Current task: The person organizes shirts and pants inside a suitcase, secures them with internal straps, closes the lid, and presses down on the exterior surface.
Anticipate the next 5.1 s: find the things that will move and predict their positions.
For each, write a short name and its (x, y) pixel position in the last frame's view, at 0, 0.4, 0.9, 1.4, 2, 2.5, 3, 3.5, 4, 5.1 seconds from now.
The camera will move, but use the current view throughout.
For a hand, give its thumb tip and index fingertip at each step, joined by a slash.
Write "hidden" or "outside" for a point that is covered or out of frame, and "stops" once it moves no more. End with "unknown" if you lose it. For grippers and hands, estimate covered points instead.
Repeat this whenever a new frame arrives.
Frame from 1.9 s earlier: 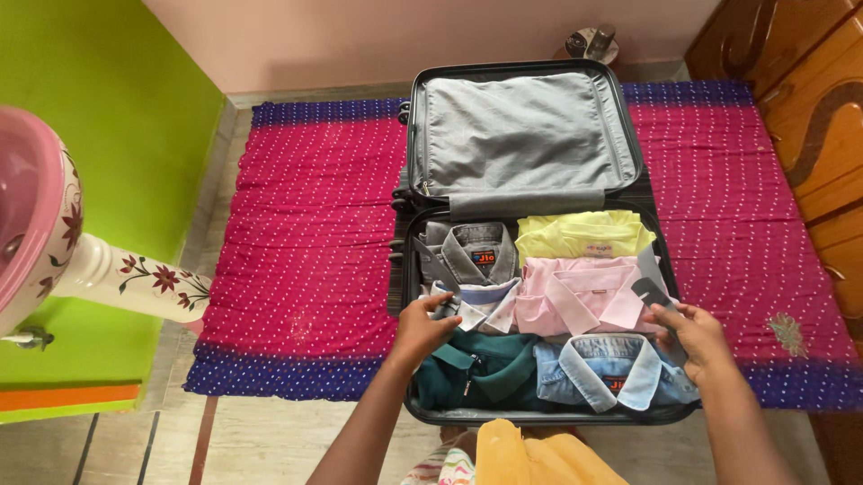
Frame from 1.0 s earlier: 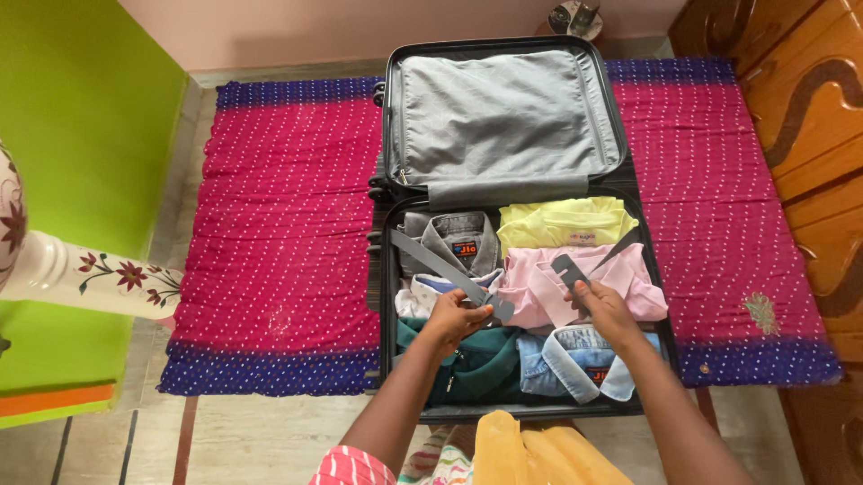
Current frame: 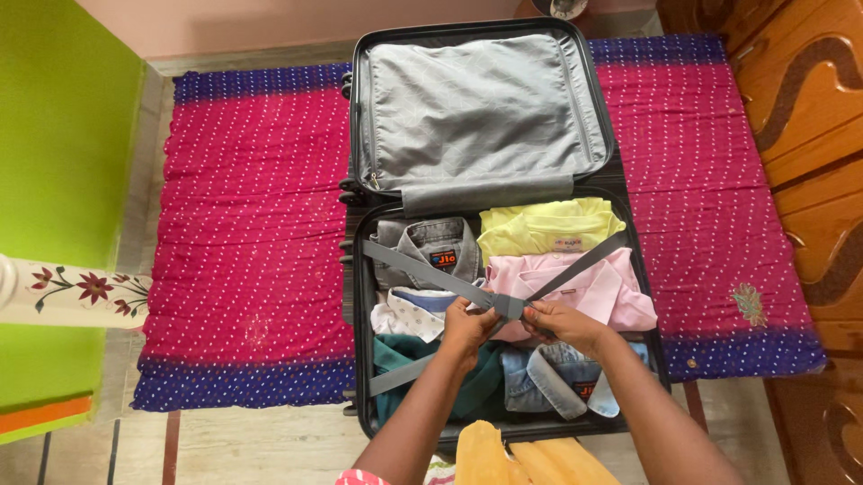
dark grey hard-shell suitcase: (491, 207) (491, 207) (491, 207) (491, 207) (491, 207) (491, 207) (491, 207) (486, 202) (482, 192) (487, 128)
grey elastic strap with buckle: (491, 302) (462, 317) (491, 300) (490, 296) (487, 291) (487, 303) (496, 251) stops
grey elastic strap with buckle: (525, 306) (540, 308) (523, 296) (522, 295) (524, 301) (532, 297) (541, 247) stops
left hand: (499, 309)/(493, 294) (468, 314)/(467, 297) (495, 300)/(487, 286) (496, 293)/(487, 282) (489, 285)/(482, 277) (482, 312)/(469, 294) (379, 203)/(372, 199) (352, 104)/(352, 128) (346, 77)/(358, 98) (308, 31)/(294, 21)
right hand: (526, 309)/(530, 328) (539, 314)/(553, 331) (528, 303)/(528, 321) (525, 305)/(530, 323) (524, 315)/(534, 331) (516, 306)/(547, 306) (589, 171)/(605, 161) (585, 69)/(605, 74) (585, 29)/(570, 48) outside

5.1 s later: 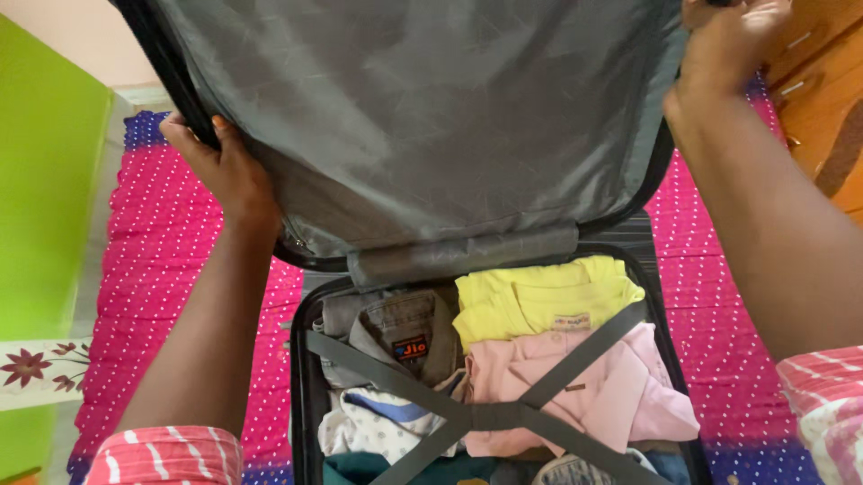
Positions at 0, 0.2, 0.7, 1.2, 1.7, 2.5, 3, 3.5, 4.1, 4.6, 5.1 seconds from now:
dark grey hard-shell suitcase: (465, 236) (465, 243) (479, 268) (511, 324) (517, 470) (515, 463) (516, 430) (521, 414) (521, 414) (523, 397) (525, 394)
left hand: (222, 119)/(201, 109) (225, 132)/(196, 115) (225, 206)/(146, 144) (207, 346)/(175, 321) outside outside outside outside outside outside/(333, 481) outside/(349, 482)
right hand: outside outside (738, 100)/(781, 66) (808, 234)/outside outside/(802, 407) outside/(759, 482) outside/(745, 478) outside/(733, 477) outside/(731, 484) outside outside/(721, 478)

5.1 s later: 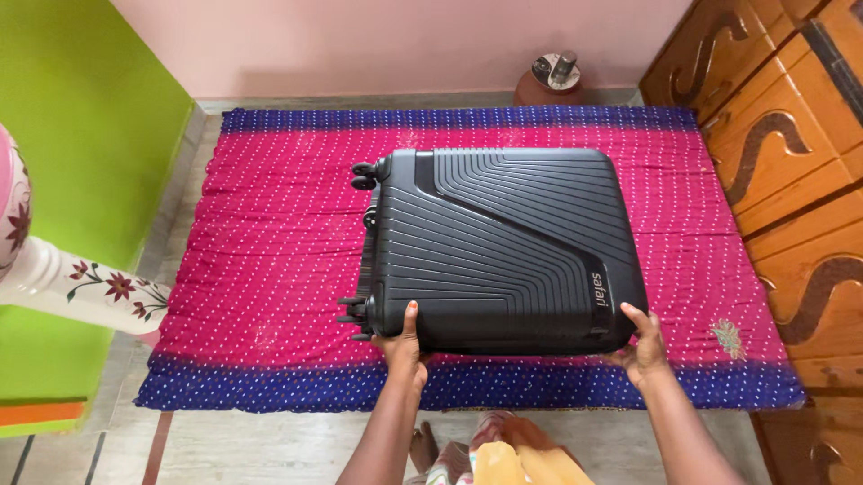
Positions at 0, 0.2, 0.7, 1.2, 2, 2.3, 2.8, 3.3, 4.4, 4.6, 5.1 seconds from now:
dark grey hard-shell suitcase: (506, 251) (503, 248) (498, 251) (514, 242) (511, 234) stops
left hand: (415, 305)/(384, 317) (417, 304)/(385, 312) (416, 306)/(369, 316) (511, 335)/(520, 271) (480, 316)/(474, 295) (480, 313)/(472, 297) (484, 316)/(475, 302) (482, 316)/(469, 301) (500, 304)/(494, 283) (500, 299)/(500, 280) (649, 324)/(647, 311)
right hand: (627, 307)/(627, 302) (627, 302)/(621, 297) (630, 300)/(628, 296) (634, 226)/(628, 217) (566, 139)/(551, 160) (552, 167)/(533, 165) (552, 174)/(541, 176) (547, 174)/(533, 177) (596, 175)/(590, 176) (599, 178)/(594, 181) (598, 182)/(595, 178)

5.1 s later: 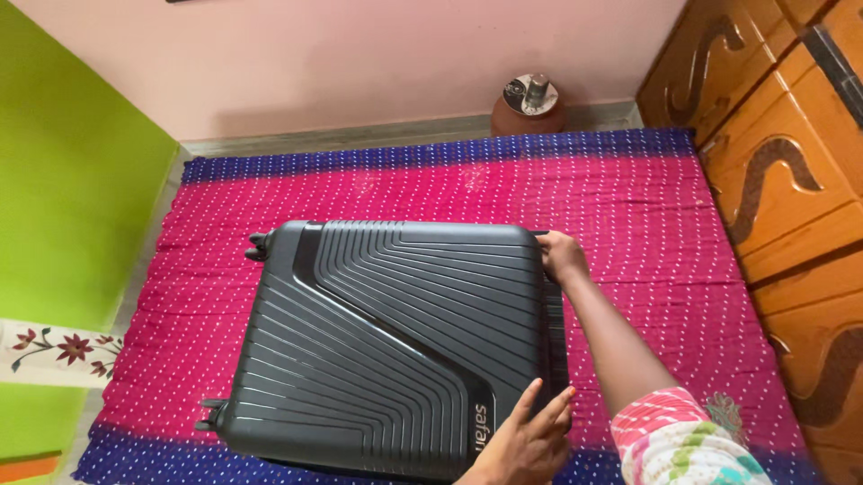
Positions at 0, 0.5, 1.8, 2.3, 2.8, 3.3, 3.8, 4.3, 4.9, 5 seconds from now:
left hand: (556, 461)/(558, 440) (557, 458)/(547, 449) (515, 473)/(541, 450) (518, 471)/(545, 450) (345, 397)/(331, 364) (291, 432)/(285, 398) (293, 427)/(287, 391) (291, 434)/(287, 399) stops
right hand: (536, 247)/(533, 241) (557, 256)/(549, 252) (574, 457)/(565, 445) outside (447, 478)/(451, 463) (399, 469)/(403, 454) outside (363, 394)/(387, 340) (360, 403)/(385, 350) (360, 405)/(384, 354)

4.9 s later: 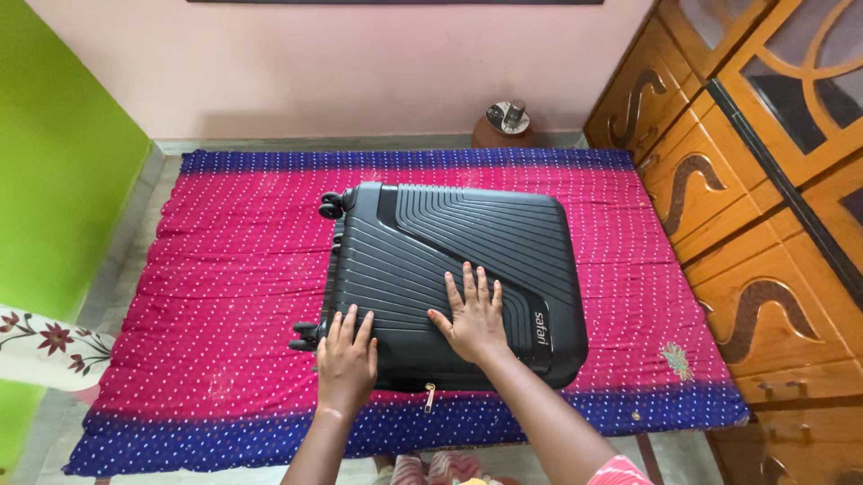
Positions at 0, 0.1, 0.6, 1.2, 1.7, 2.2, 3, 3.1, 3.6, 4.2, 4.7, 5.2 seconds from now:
left hand: (374, 342)/(369, 313) (374, 340)/(369, 313) (358, 282)/(358, 271) (337, 175)/(336, 180) (391, 202)/(390, 218) (395, 208)/(396, 207) (360, 207)/(364, 210) (359, 204)/(362, 209) (344, 208)/(344, 215) (343, 243)/(347, 229) (340, 222)/(350, 208) (332, 212)/(342, 208)
right hand: (430, 314)/(449, 272) (431, 315)/(450, 274) (427, 314)/(444, 272) (425, 314)/(440, 272) (418, 317)/(435, 275) (417, 320)/(435, 278) (428, 332)/(443, 291) (428, 332)/(444, 292) (435, 334)/(450, 293) (423, 314)/(436, 276) stops

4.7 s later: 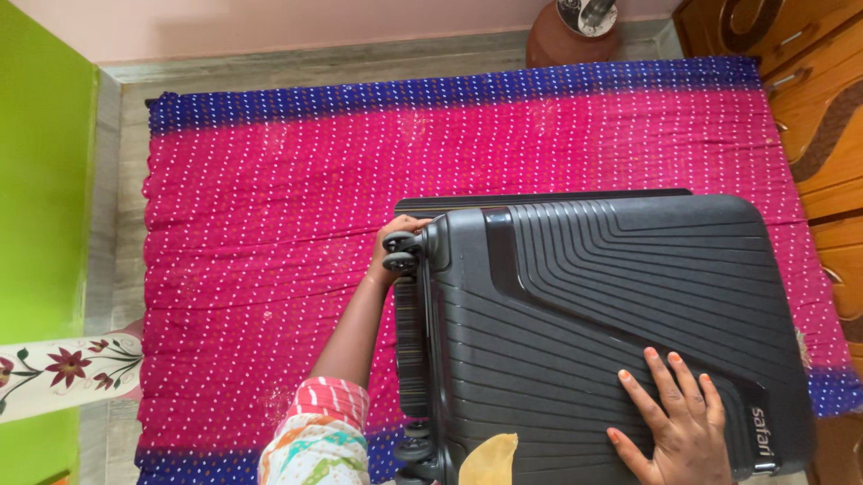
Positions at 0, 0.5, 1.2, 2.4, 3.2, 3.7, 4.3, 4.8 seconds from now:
left hand: (421, 239)/(432, 220) (408, 226)/(421, 220) (422, 228)/(429, 224) (420, 232)/(436, 216) (403, 266)/(403, 262) (405, 297)/(403, 292) (390, 291)/(399, 283) (384, 326)/(394, 318)
right hand: (609, 434)/(622, 377) (606, 431)/(619, 376) (608, 439)/(622, 384) (421, 256)/(420, 238) (421, 253)/(421, 229) (411, 247)/(407, 194) (414, 451)/(405, 421) (408, 460)/(406, 433)

